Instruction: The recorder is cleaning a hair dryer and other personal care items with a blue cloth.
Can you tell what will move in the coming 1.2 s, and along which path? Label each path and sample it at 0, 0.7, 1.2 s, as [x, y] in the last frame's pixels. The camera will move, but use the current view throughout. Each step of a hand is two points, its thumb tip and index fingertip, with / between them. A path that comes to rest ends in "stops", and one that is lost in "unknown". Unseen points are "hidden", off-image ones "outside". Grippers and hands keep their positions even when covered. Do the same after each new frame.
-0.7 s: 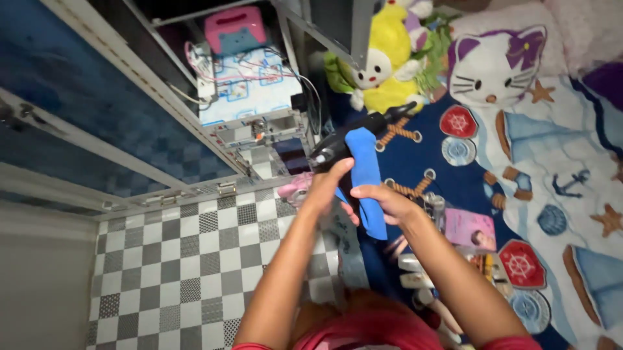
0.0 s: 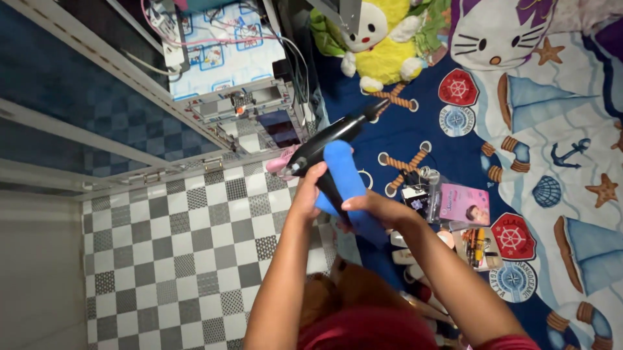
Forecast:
black hair dryer: [325, 144] [288, 159] [292, 116]
blue cloth: [350, 191] [372, 209] [368, 209]
left hand: [323, 163]/[338, 152] [294, 169]/[298, 168] [302, 129]/[307, 119]
right hand: [348, 201]/[338, 211] [374, 190]/[376, 191] [302, 169]/[301, 139]

